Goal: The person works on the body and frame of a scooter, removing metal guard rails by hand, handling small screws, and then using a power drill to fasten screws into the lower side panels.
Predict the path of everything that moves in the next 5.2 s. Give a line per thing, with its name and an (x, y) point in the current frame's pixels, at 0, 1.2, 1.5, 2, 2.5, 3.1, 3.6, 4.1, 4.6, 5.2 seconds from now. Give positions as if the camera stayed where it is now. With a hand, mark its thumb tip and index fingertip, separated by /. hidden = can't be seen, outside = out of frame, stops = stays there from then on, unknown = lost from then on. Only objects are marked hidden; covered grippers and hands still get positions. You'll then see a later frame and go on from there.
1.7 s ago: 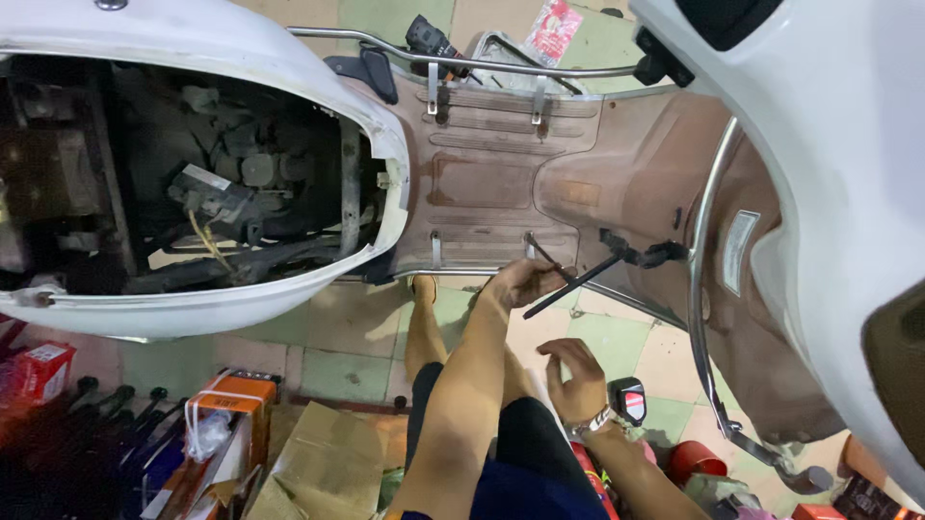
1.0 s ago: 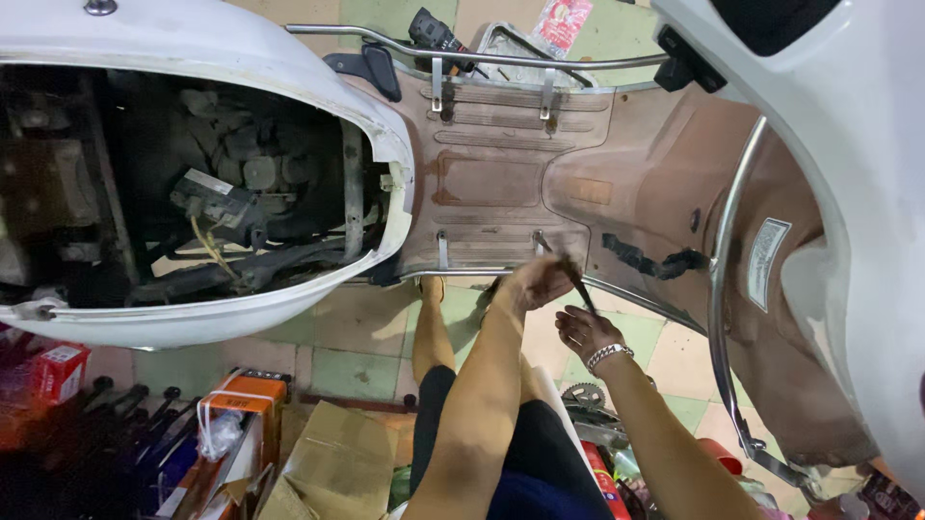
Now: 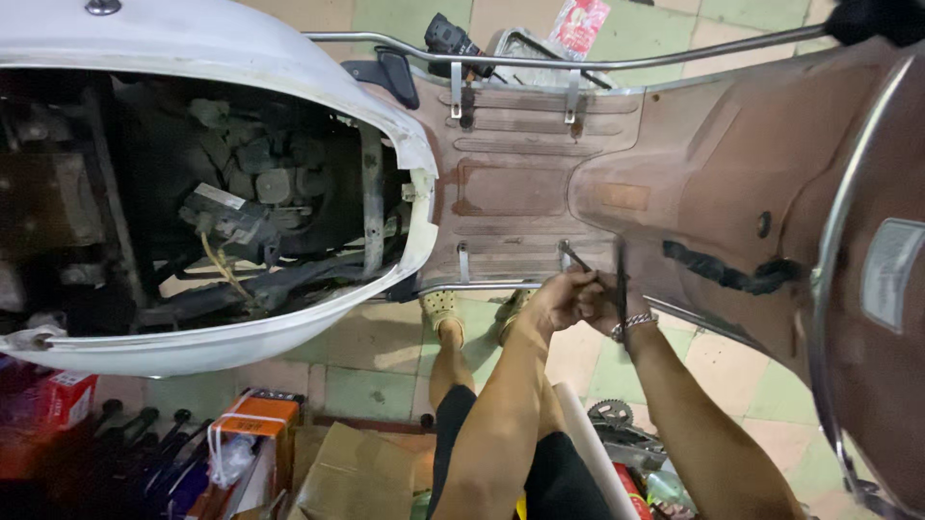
black T-handle socket wrench: (596, 277) (591, 276) (598, 275) (608, 285) (632, 304) (587, 316) (530, 221) (526, 214) stops
left hand: (592, 271)/(594, 278) (568, 265)/(567, 249) (566, 253)/(568, 249) (563, 253)/(564, 247) (581, 255)/(575, 244) (522, 245)/(517, 234) (477, 255)/(486, 265) (475, 238)/(475, 228) (514, 105)/(510, 95) (492, 211)/(489, 209)
right hand: (604, 267)/(593, 274) (586, 261)/(570, 266) (593, 263)/(582, 268) (595, 266)/(586, 273) (623, 288)/(616, 296) (580, 307)/(569, 311) (515, 258)/(527, 249) (522, 266)/(533, 254) (528, 265)/(527, 260) (529, 332)/(530, 323)

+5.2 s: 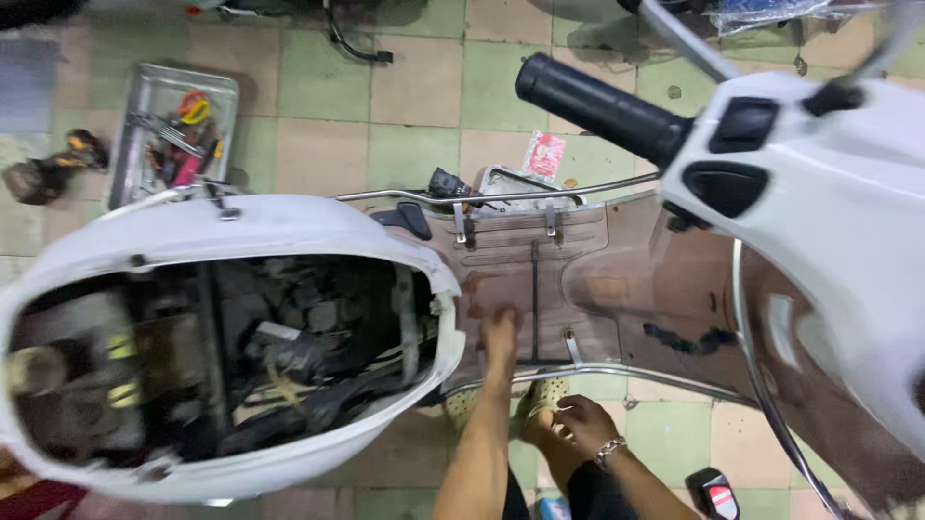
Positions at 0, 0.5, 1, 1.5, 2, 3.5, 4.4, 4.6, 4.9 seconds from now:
U-shaped chrome guard rail: (166, 195) (166, 195) (166, 195) (166, 195) (166, 195) outside outside outside outside
left hand: (509, 310)/(505, 309) (711, 388)/(710, 367) (717, 392)/(720, 392) (519, 463)/(528, 462) outside outside outside outside outside
right hand: (559, 415)/(559, 406) (797, 518)/(798, 496) outside (797, 501)/(774, 475) outside outside outside outside outside

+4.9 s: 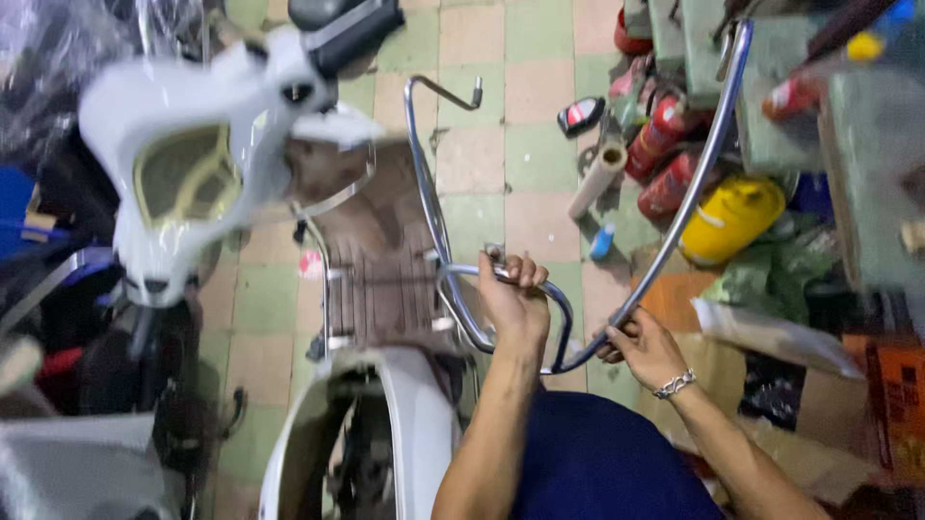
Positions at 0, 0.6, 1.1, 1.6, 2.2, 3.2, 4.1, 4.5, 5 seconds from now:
U-shaped chrome guard rail: (528, 339) (496, 137) (474, 105) (470, 108) (470, 108) (470, 108) (470, 108) (470, 108) hidden
small silver bolt: hidden hidden hidden (531, 150) (533, 153) (515, 88) outside outside outside
small metal fastener with washer: hidden hidden hidden (554, 253) (556, 254) (523, 100) outside outside outside
left hand: (472, 253)/(501, 267) (503, 57)/(512, 63) (487, 102)/(485, 102) (534, 154)/(532, 147) (534, 155)/(534, 151) (517, 85)/(518, 88) outside outside outside
right hand: (610, 331)/(610, 325) (544, 121)/(550, 116) (532, 201)/(534, 201) (559, 254)/(557, 255) (562, 254)/(560, 255) (527, 98)/(525, 104) outside outside outside

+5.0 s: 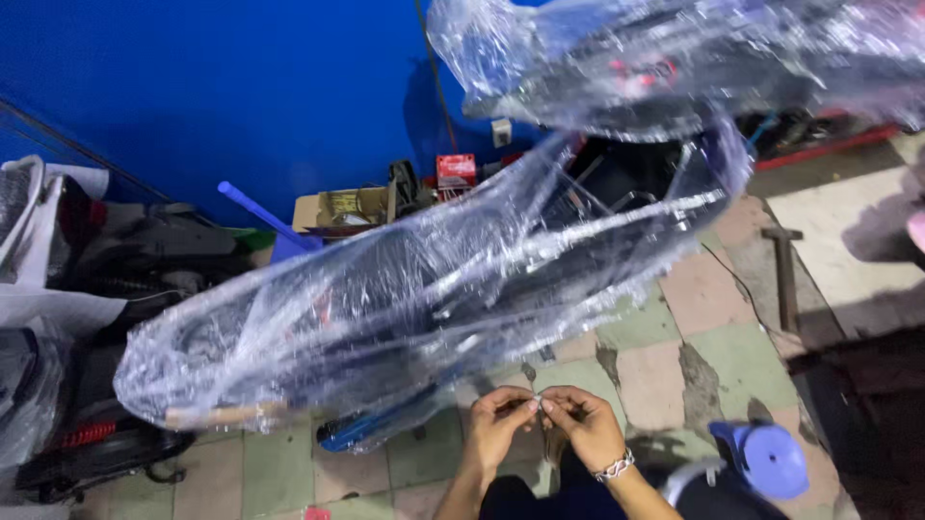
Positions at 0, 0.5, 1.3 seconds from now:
small silver bolt: (535, 400) (412, 229) hidden
left hand: (535, 408)/(535, 402) (415, 233)/(416, 233) (444, 147)/(441, 146)
right hand: (549, 410)/(544, 401) (478, 268)/(474, 269) (446, 225)/(443, 229)

